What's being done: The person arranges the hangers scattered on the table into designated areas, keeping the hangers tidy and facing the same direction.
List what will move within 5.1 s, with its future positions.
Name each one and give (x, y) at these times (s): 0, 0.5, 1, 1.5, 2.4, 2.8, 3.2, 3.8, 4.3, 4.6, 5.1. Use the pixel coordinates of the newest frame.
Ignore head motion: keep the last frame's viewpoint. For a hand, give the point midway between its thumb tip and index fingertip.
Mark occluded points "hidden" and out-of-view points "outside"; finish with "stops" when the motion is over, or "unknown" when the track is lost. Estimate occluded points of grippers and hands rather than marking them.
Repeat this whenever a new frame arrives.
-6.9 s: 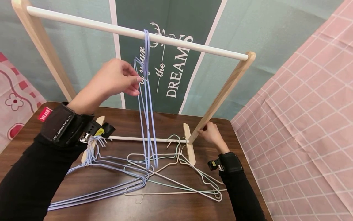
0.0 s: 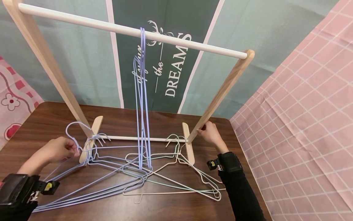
light blue wire hanger: hidden hidden hidden (85, 159) (89, 155) (92, 148) (97, 140) (104, 131) (109, 121) (115, 115) (119, 109)

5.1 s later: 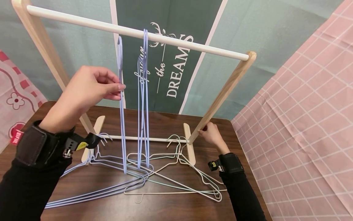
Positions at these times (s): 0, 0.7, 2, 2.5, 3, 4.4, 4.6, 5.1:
light blue wire hanger: (122, 109) (132, 102) (137, 104) (137, 106) (136, 106) (139, 108) stops
left hand: (124, 86) (134, 76) (140, 74) (140, 76) (138, 76) (128, 82) (124, 88) (115, 103)

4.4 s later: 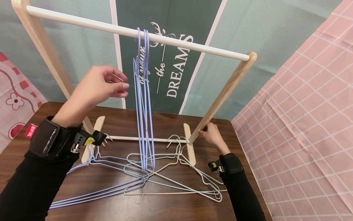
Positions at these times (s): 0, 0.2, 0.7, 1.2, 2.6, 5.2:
left hand: (129, 83) (124, 88) (115, 104) (105, 124) unknown

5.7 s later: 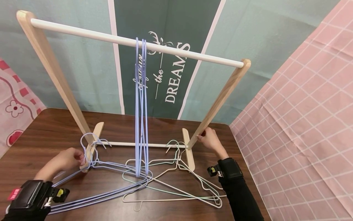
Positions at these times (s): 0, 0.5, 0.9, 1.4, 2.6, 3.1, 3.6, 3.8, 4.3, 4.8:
light blue wire hanger: hidden hidden (92, 169) (95, 167) (95, 163) (98, 155) (102, 145) (104, 142) (109, 135) (113, 128)

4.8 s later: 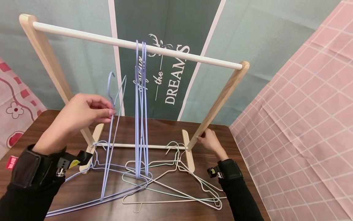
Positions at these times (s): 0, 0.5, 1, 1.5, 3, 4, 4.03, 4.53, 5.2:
light blue wire hanger: (113, 129) (121, 119) (127, 111) (131, 109) (132, 116) (137, 116) stops
left hand: (115, 111) (123, 99) (130, 86) (135, 83) (133, 85) (125, 92) (125, 93) (116, 111) (106, 136)

